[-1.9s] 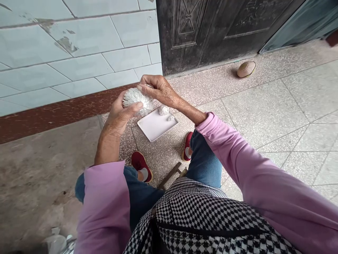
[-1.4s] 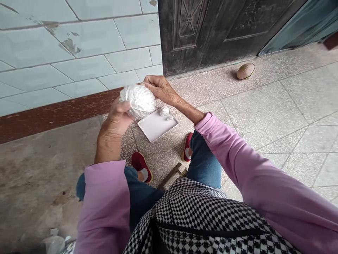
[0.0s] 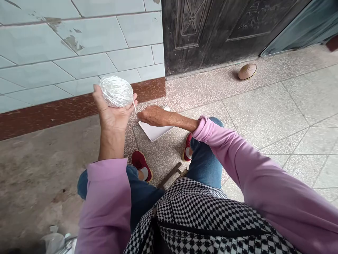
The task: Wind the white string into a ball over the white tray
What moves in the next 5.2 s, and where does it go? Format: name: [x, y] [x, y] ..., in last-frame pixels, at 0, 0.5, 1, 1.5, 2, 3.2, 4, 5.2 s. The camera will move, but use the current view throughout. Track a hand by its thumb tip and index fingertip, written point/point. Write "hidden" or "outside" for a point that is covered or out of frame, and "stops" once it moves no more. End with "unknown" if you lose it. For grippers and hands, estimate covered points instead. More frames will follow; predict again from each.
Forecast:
large white string ball: [116, 92] [131, 98] [143, 103] [130, 94] [139, 98] [123, 91] [141, 100] [129, 89]
left hand: [97, 83]/[114, 83] [132, 90]/[122, 90] [140, 96]/[138, 93] [113, 84]/[125, 87] [130, 92]/[139, 92] [115, 85]/[116, 88] [142, 100]/[137, 89] [117, 86]/[122, 88]
right hand: [141, 117]/[146, 122] [129, 87]/[144, 98] [135, 78]/[149, 89] [140, 88]/[147, 95] [135, 90]/[143, 94] [133, 113]/[142, 117] [135, 70]/[152, 87] [136, 92]/[144, 99]

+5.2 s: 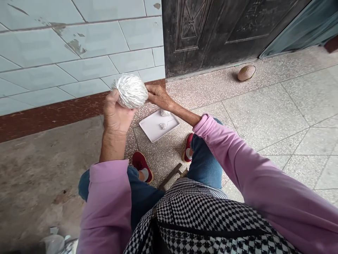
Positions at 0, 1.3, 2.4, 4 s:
large white string ball: [130, 91] [146, 107] [116, 87] hidden
left hand: [118, 88]/[123, 90] [147, 107]/[144, 96] [99, 82]/[118, 84] unknown
right hand: [137, 93]/[145, 100] [129, 89]/[152, 91] unknown

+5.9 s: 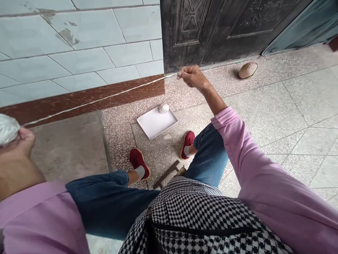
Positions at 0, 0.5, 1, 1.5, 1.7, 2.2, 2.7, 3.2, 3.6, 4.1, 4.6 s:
large white string ball: hidden hidden [74, 95] [101, 90] [105, 92] [131, 105] [133, 103] [138, 105] [139, 105] [102, 85] [127, 104]
tiny white string ball: hidden [204, 118] [214, 112] stops
right hand: [171, 71]/[179, 80] [216, 76]/[214, 81] unknown

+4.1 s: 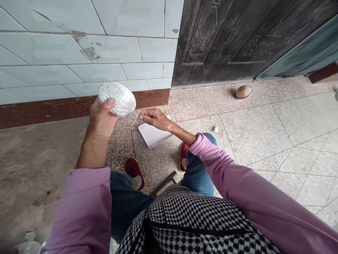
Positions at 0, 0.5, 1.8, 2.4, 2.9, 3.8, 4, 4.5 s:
large white string ball: [117, 99] [136, 116] hidden [144, 119] [123, 98] [143, 117] [133, 101] [130, 108]
tiny white string ball: [215, 129] [215, 129] [215, 129] [209, 131] [196, 132] [171, 139] [171, 139] [156, 131]
left hand: [117, 100]/[112, 94] [139, 116]/[136, 109] unknown
right hand: [130, 115]/[139, 122] [136, 98]/[155, 106] [128, 115]/[146, 119] [138, 95]/[158, 105] [134, 109]/[145, 115] [138, 96]/[156, 105] [138, 98]/[149, 107] [133, 107]/[146, 118]

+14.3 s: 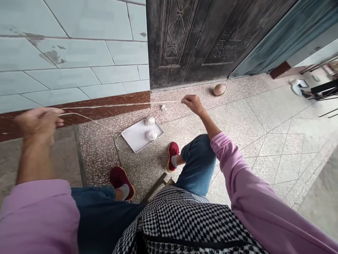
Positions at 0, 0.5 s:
tiny white string ball: [163, 107] [169, 125]
left hand: [69, 113]/[67, 111] [90, 112]/[88, 109]
right hand: [180, 102]/[183, 104] [172, 101]/[176, 105]

